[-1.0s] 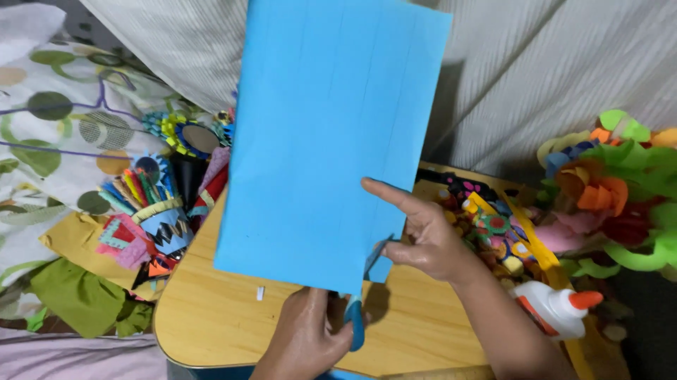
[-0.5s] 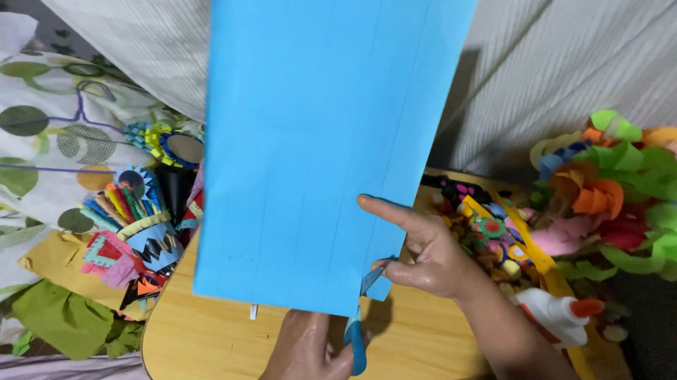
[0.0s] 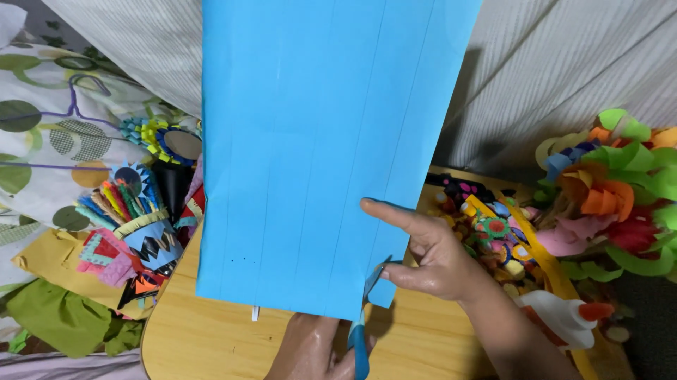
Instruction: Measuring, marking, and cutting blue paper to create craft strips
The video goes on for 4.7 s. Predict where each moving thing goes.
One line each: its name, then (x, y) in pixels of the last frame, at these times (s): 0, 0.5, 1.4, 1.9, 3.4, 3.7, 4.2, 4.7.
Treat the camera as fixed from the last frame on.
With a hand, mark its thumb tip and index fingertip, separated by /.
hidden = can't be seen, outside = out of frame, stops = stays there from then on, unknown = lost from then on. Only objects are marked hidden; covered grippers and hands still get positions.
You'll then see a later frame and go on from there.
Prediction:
blue paper sheet with pencil lines: (323, 142) (326, 145) (324, 147) (325, 158) (318, 192) (315, 195) (315, 188) (316, 179)
blue-handled scissors: (361, 322) (360, 319) (358, 315) (352, 319) (352, 307) (352, 307) (354, 312) (363, 325)
left hand: (369, 334)/(374, 280) (366, 337)/(367, 303) (354, 339)/(369, 304) (361, 344)/(364, 322) (359, 330)/(361, 329) (357, 332)/(366, 330) (357, 335)/(364, 328) (359, 350)/(370, 309)
right hand: (377, 270)/(367, 205) (376, 270)/(367, 205) (373, 265)/(366, 202) (370, 257)/(359, 208) (361, 260)/(349, 205) (360, 257)/(348, 203) (360, 262)/(351, 203) (373, 269)/(360, 206)

